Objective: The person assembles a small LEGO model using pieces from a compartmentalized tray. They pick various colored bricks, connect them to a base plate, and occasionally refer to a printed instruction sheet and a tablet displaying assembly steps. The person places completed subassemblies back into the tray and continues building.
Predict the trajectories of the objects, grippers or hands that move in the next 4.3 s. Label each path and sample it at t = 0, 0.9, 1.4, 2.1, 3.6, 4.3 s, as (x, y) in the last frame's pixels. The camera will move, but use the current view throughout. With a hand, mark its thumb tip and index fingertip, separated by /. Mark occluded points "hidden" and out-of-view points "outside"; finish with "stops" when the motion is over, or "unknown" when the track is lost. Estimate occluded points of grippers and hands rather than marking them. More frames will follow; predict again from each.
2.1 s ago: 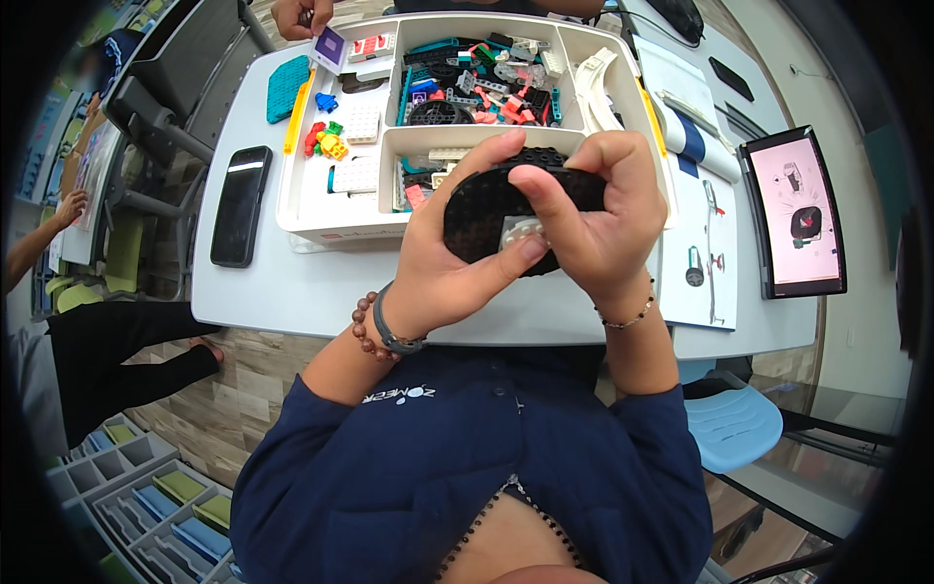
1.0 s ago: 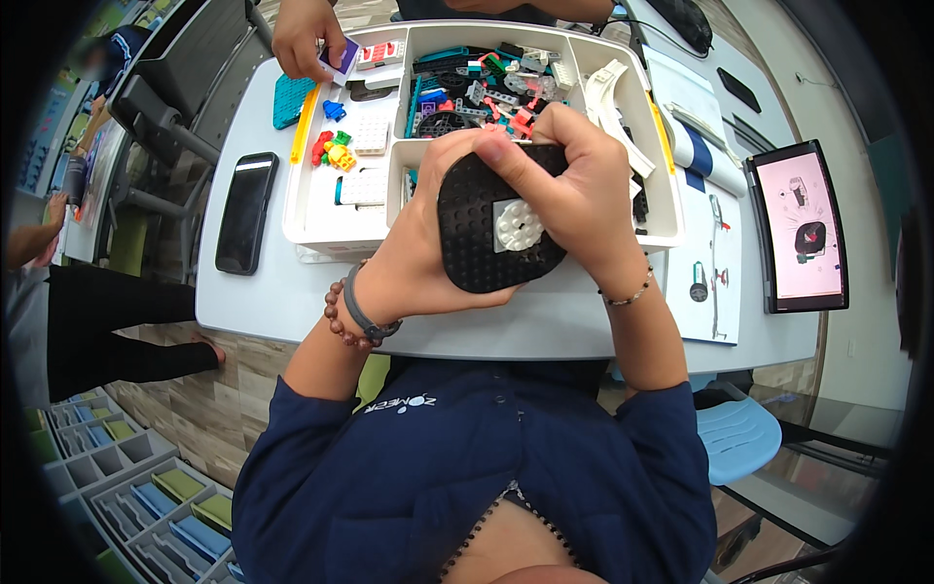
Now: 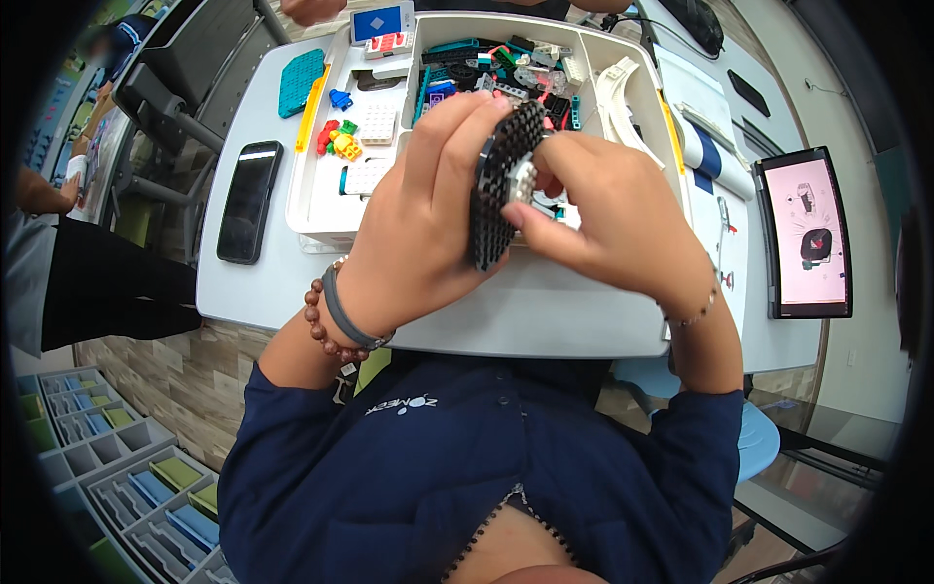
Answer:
black rounded LEGO plate: (504, 182) (486, 146) (486, 154) (480, 153) (490, 116) (428, 67)
white round LEGO plate: (522, 181) hidden hidden hidden hidden (550, 107)
gray square LEGO turntable base: (515, 181) hidden hidden hidden hidden (431, 56)
left hand: (506, 225)/(511, 104) (462, 152)/(505, 73) (473, 167)/(508, 86) (463, 172)/(501, 95) (472, 144)/(511, 55) (447, 127)/(421, 31)
right hand: (518, 217)/(560, 185) (498, 122)/(500, 163) (506, 116)/(503, 172) (498, 117)/(493, 176) (511, 97)/(497, 141) (547, 80)/(523, 96)

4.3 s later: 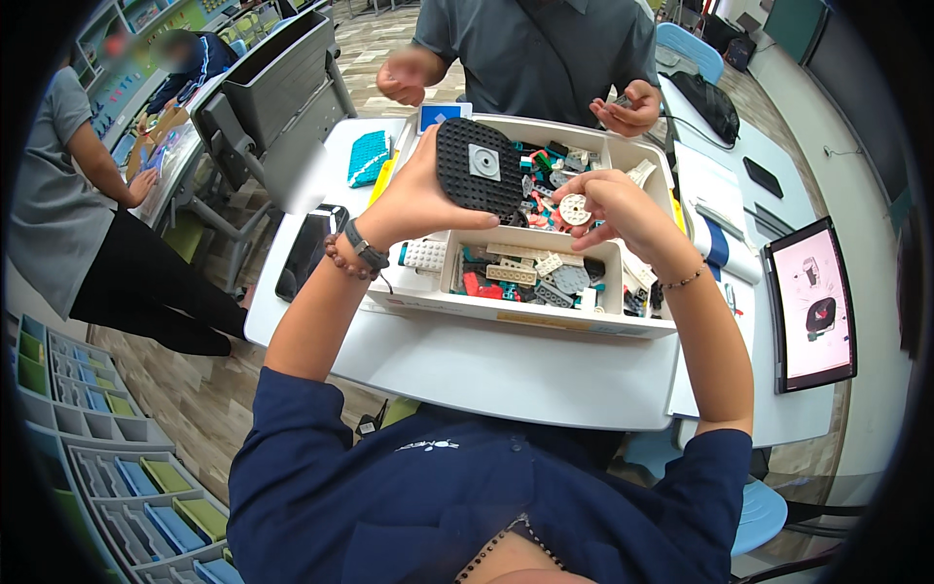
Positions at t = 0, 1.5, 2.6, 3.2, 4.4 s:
black rounded LEGO plate: (482, 171) (542, 328) (545, 361) (552, 356) (541, 376)
white round LEGO plate: (575, 209) hidden (546, 256) stops
gray square LEGO turntable base: (485, 162) (546, 333) (547, 369) (548, 368) (528, 379)
small black LEGO plate: hidden hidden hidden (564, 318) (573, 370)
left hand: (493, 222)/(478, 139) (537, 396)/(553, 267) (540, 413)/(555, 323) (539, 337)/(525, 336) (562, 293)/(558, 343)
right hand: (572, 188)/(554, 199) (561, 342)/(574, 267) (551, 377)/(580, 315) (569, 370)/(589, 329) (527, 417)/(562, 334)

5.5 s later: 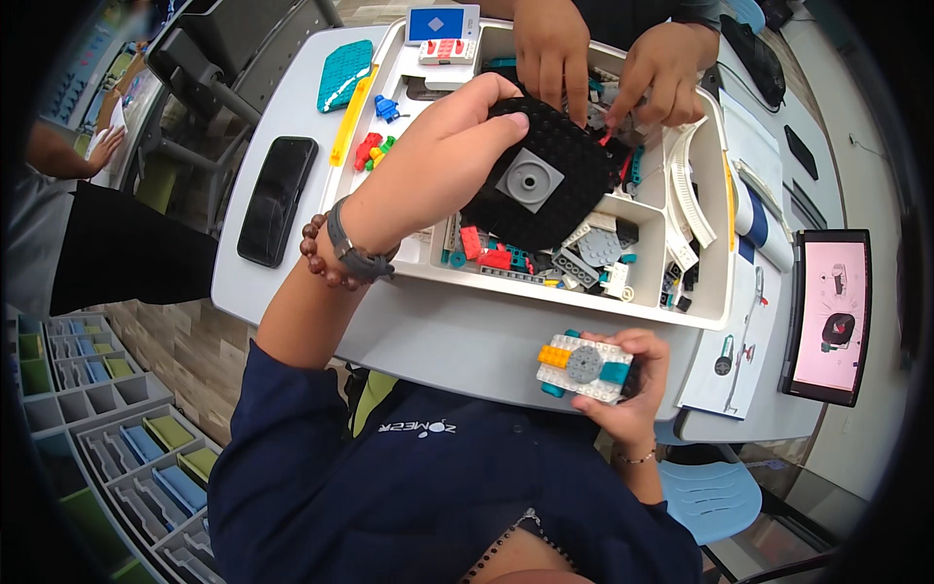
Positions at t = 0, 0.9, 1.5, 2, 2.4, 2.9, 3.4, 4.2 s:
white and teal LEGO hub: (584, 366) (589, 355) (589, 355) (589, 355) (589, 355) (589, 355) (595, 356) (619, 377)
black rounded LEGO plate: (547, 178) (635, 231) (694, 240) (650, 222) (647, 235) (604, 270) (581, 274) (581, 274)
black studded LEGO plate section: (504, 161) (585, 189) (575, 167) (549, 240) (543, 243) (535, 247) stops
gray square LEGO turntable base: (530, 181) (603, 227) (639, 239) (618, 213) (614, 240) (535, 248) (476, 256) (476, 256)
yellow LEGO brick: (555, 356) (570, 347) (570, 347) (570, 347) (570, 347) (570, 347) (578, 348) (591, 361)
gray round LEGO plate: (584, 364) (597, 361) (597, 361) (597, 361) (597, 361) (597, 361) (594, 356) (620, 370)
small black LEGO plate: hidden hidden hidden hidden hidden hidden (624, 373) (676, 401)
teal sloped LEGO brick: (614, 372) (620, 373) (620, 373) (620, 373) (620, 373) (620, 373) (618, 369) (657, 394)
left hand: (521, 117)/(527, 120) (606, 143)/(602, 144) (584, 116)/(572, 121) (583, 185)/(553, 177) (625, 248)/(577, 239) (522, 223)/(508, 201) (551, 361)/(576, 342) (578, 372)/(601, 351)
right hand: (568, 404)/(625, 344) (639, 261)/(651, 182) (649, 240)/(664, 162) (662, 182)/(629, 174) (660, 181)/(619, 168) (589, 231)/(605, 213) (610, 397)/(632, 365) (603, 402)/(653, 359)

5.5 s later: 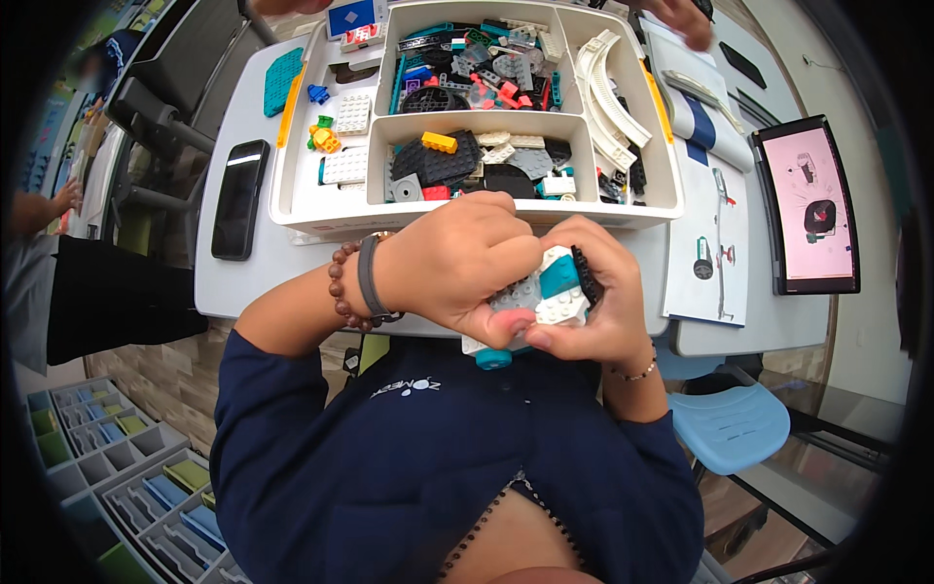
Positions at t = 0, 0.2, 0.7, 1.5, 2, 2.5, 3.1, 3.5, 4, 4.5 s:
white and teal LEGO hub: (537, 299) (531, 287) (528, 218) (579, 260) (550, 280) (530, 231) (531, 234) (546, 253) (551, 313) (573, 261)
gray round LEGO plate: (515, 295) (509, 282) (447, 165) stops
small black LEGO plate: (587, 276) (579, 258) (595, 203) (645, 248) (586, 248) (549, 155) (524, 149) (514, 179) (509, 170) (504, 163)
teal sloped LEGO brick: (559, 276) (551, 258) (571, 192) (621, 248) (565, 247) (540, 215) (506, 175) (509, 211) (493, 310) (536, 253)
left hand: (529, 324)/(510, 269) (524, 299)/(506, 255) (472, 129)/(455, 142) (431, 257)/(454, 233) (562, 263)/(541, 216) (534, 173)/(518, 163) (494, 160)/(529, 144) (488, 193)/(533, 172) (453, 242)/(473, 224) (464, 183)/(502, 154)
right hand: (521, 330)/(538, 257) (517, 320)/(531, 248) (526, 230)/(544, 184) (573, 301)/(590, 213) (529, 305)/(552, 222) (517, 207)/(516, 174) (500, 186)/(483, 162) (504, 233)/(494, 207) (519, 350)/(513, 316) (553, 300)/(541, 250)

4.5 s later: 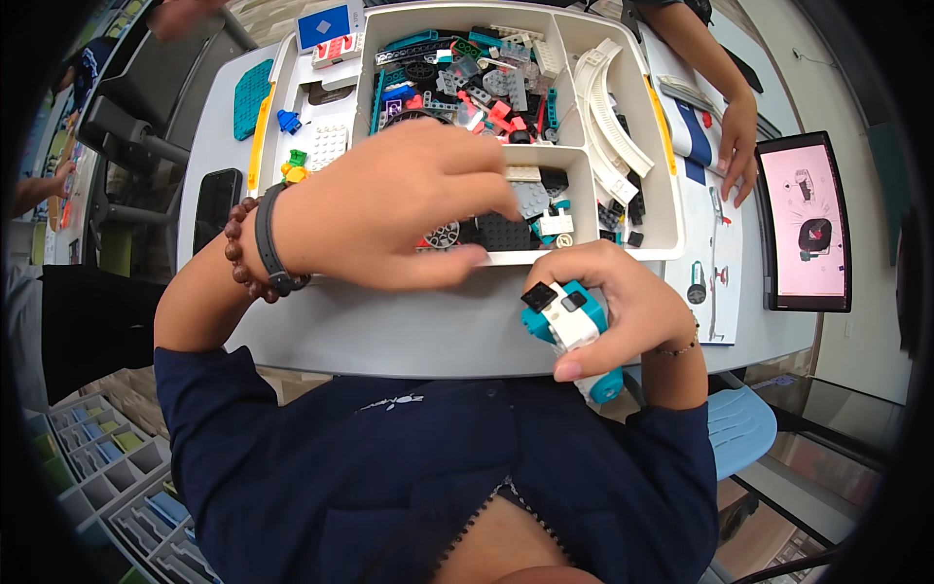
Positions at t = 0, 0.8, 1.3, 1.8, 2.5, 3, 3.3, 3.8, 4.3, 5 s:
white and teal LEGO hub: (574, 333) (561, 387) (584, 345) (575, 372) (569, 348) (559, 334) (552, 346) (547, 360) (614, 279) (603, 241)
teal sloped LEGO brick: (536, 324) (527, 376) (568, 300) (556, 336) (498, 287) hidden hidden hidden hidden hidden
white U-shaped LEGO piece: hidden hidden hidden hidden hidden hidden hidden hidden (447, 191) (421, 179)
left hand: (459, 252)/(502, 220) (472, 341)/(505, 320) (445, 232)/(452, 199) (543, 354)/(518, 306) (494, 286)/(460, 267) (516, 306)/(555, 246) (539, 329)/(532, 286) (524, 340)/(519, 306) (441, 189)/(445, 165) (593, 251)/(594, 201)
right hand: (554, 379)/(540, 317) (564, 431)/(504, 383) (606, 343)/(535, 310) (580, 359)/(504, 305) (604, 340)/(532, 293) (590, 308)/(506, 267) (591, 266)/(488, 300) (571, 287)/(490, 303) (679, 202)/(593, 212) (652, 234)/(630, 174)

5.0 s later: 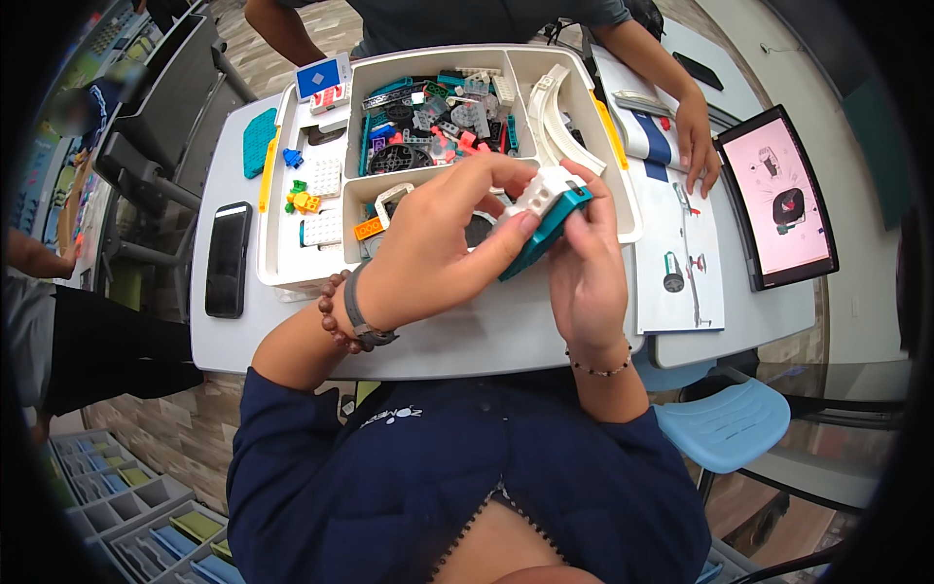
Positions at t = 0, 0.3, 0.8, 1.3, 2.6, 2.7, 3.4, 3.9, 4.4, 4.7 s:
white and teal LEGO hub: (543, 216) (536, 194) (505, 105) (444, 103) (380, 82) (358, 93) (326, 113) (325, 132) (328, 128) hidden
blue LEGO minifigure: (292, 158) (292, 158) (292, 158) (292, 158) (298, 157) (292, 166) (289, 193) stops
left hand: (532, 222)/(527, 183) (522, 179)/(517, 153) (445, 120)/(461, 82) (423, 145)/(406, 59) (304, 163)/(305, 153) (298, 176)/(302, 161) (279, 156)/(278, 126) (306, 157)/(304, 122) (308, 152)/(312, 122) (307, 145)/(311, 119)
right hand: (584, 204)/(564, 163) (547, 202)/(575, 149) (543, 97)/(522, 74) (496, 97)/(465, 99) (369, 84)/(385, 61) (348, 105)/(360, 69) (314, 121)/(326, 95) (312, 131)/(323, 113) (336, 133)/(334, 104) (343, 142)/(345, 111)

